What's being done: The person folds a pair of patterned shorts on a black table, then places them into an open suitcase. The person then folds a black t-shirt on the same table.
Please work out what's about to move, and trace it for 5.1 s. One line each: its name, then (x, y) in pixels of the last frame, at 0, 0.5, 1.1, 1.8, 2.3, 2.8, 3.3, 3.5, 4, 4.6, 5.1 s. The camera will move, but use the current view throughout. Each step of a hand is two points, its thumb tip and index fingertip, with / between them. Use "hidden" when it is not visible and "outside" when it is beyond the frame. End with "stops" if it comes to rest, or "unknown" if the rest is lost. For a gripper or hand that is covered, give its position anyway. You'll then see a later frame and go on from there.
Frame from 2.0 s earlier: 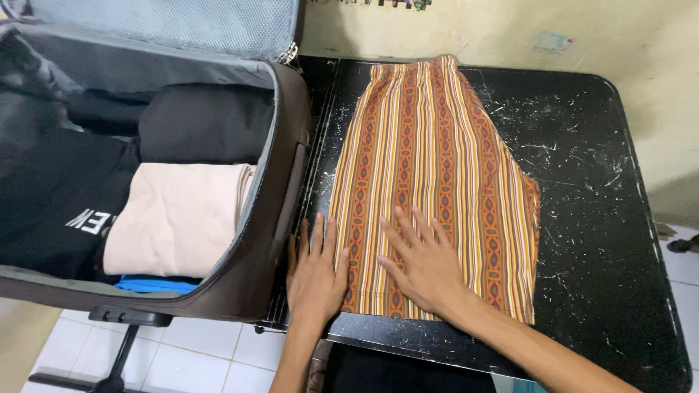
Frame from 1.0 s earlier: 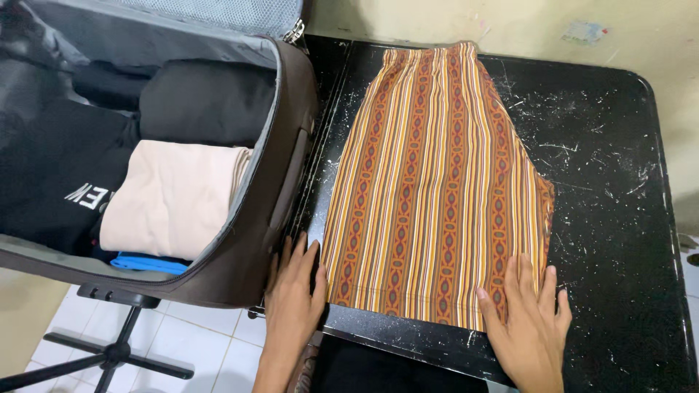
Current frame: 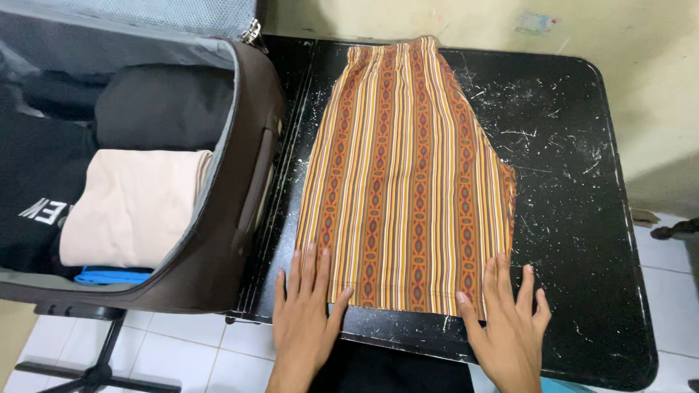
orange striped patterned shorts: (404, 183) (404, 183) (404, 183) (404, 183) (404, 183) (404, 183) (404, 183) (404, 183) (395, 192) (405, 198) (446, 241)
left hand: (348, 289)/(321, 248) (412, 224)/(395, 191) (327, 245)/(308, 208) (331, 248)/(313, 212) (330, 245)/(314, 210) (323, 267)/(309, 231) (379, 301)/(375, 270) (492, 335)/(481, 282) (498, 311)/(490, 290) (492, 315)/(492, 296) (459, 378)/(448, 372)
right hand: (462, 297)/(495, 265) (467, 296)/(498, 264) (457, 287)/(494, 255) (325, 110)/(337, 81) (351, 135)/(364, 101) (477, 290)/(504, 252) (510, 241)/(521, 221) (487, 176)/(508, 161) (479, 166)/(492, 174) (498, 175)/(507, 183) (550, 273)/(567, 284)

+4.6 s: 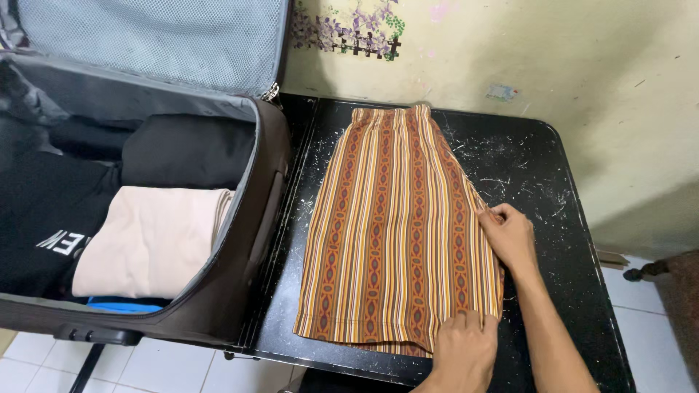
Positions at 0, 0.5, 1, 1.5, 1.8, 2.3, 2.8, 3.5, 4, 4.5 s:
orange striped patterned shorts: (400, 234) (438, 273) (436, 277) (451, 242) (453, 236) (453, 222) (450, 219) (450, 219) (448, 223) (453, 227)
left hand: (485, 345)/(484, 326) outside outside/(450, 386) (441, 320)/(423, 286) (426, 348)/(401, 296) (363, 231)/(338, 236) (340, 192)/(301, 189) (325, 192)/(320, 197) (325, 195)/(319, 198) (386, 232)/(372, 218)
right hand: (482, 213)/(491, 220) (535, 303)/(550, 314) (437, 192)/(443, 159) (468, 156)/(480, 136) (483, 152)/(499, 133) (409, 186)/(429, 163) (349, 237)/(365, 201) (351, 312)/(350, 271) (359, 377)/(363, 334) (516, 305)/(522, 286)

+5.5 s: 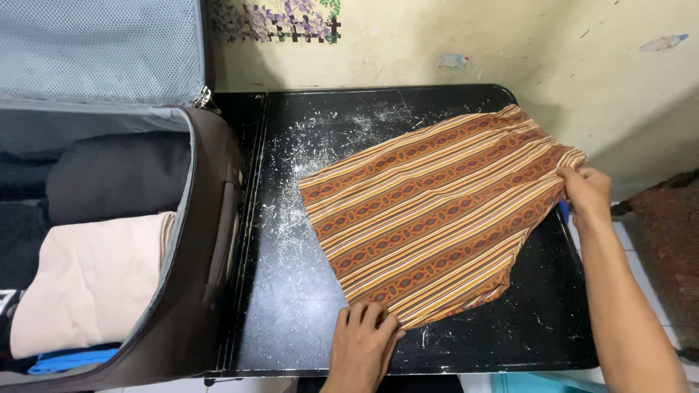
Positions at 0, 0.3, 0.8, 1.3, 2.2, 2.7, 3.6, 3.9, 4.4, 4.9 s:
orange striped patterned shorts: (437, 213) (448, 225) (445, 260) (434, 244) (425, 227) (427, 247) (428, 233) stops
left hand: (402, 334)/(393, 323) (386, 334)/(381, 323) (317, 349)/(315, 337) (284, 251)/(279, 245) (292, 215)/(288, 210) (337, 359)/(336, 346) (299, 229)/(276, 217) (292, 226)/(275, 217) (292, 225)/(266, 216) (293, 265)/(249, 242)
right hand: (561, 170)/(565, 179) (575, 189)/(582, 198) (598, 248)/(635, 233) (579, 205)/(598, 194) (390, 199)/(391, 192) (485, 315)/(480, 300) (498, 183)/(512, 165) (553, 181)/(563, 183) (578, 185)/(583, 189) (572, 199)/(579, 197)

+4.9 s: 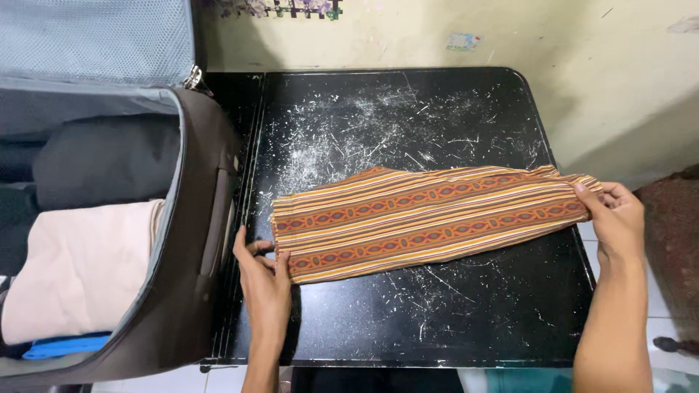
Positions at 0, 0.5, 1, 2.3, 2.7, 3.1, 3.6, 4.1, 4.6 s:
left hand: (288, 252)/(242, 228) (399, 238)/(396, 219) (352, 248)/(315, 218) (372, 222)/(352, 189) (373, 222)/(352, 190) (371, 222)/(348, 190) (370, 222)/(347, 191) (373, 222)/(349, 188) (432, 220)/(415, 183)
right hand: (579, 188)/(586, 186) (502, 187)/(515, 164) (440, 213)/(456, 174) (497, 176)/(519, 154) (531, 174)/(549, 157) (418, 235)/(410, 205) (453, 200)/(462, 167) stops

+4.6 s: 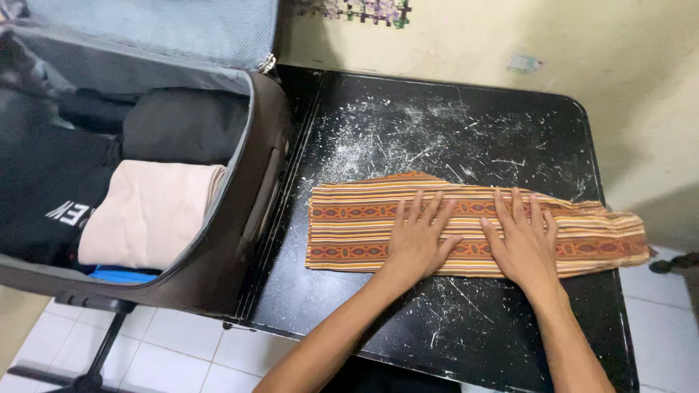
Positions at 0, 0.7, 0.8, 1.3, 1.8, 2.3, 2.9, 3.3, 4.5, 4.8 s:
left hand: (458, 238)/(447, 199) (420, 225)/(411, 191) (453, 231)/(460, 198) (407, 222)/(399, 186) (408, 222)/(398, 187) (356, 230)/(344, 195) (456, 262)/(450, 225) (341, 255)/(329, 225) (357, 283)/(329, 246) (352, 284)/(326, 250)
right hand: (485, 224)/(499, 192) (481, 223)/(496, 192) (485, 222)/(500, 191) (478, 227)/(495, 197) (452, 234)/(463, 198) (468, 224)/(482, 190) (472, 224)/(483, 190) (473, 226)/(484, 192) stops

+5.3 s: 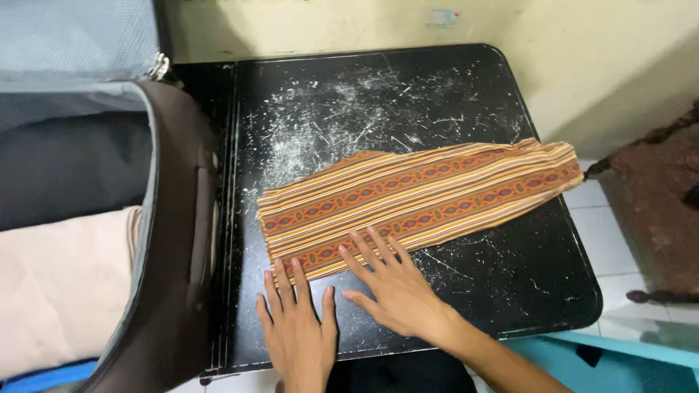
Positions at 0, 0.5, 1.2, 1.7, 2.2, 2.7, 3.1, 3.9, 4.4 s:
left hand: (329, 288)/(292, 260) (323, 291)/(287, 261) (324, 291)/(288, 259) (324, 289)/(288, 260) (330, 289)/(293, 260) (356, 256)/(322, 228) (392, 180)/(372, 149) (291, 185)/(277, 190) (282, 181)/(272, 185)
right hand: (348, 293)/(345, 246) (495, 241)/(512, 204) (472, 248)/(479, 210) (459, 240)/(470, 200) (385, 213)/(381, 177) (406, 196)/(406, 160) (413, 186)/(418, 151) stops

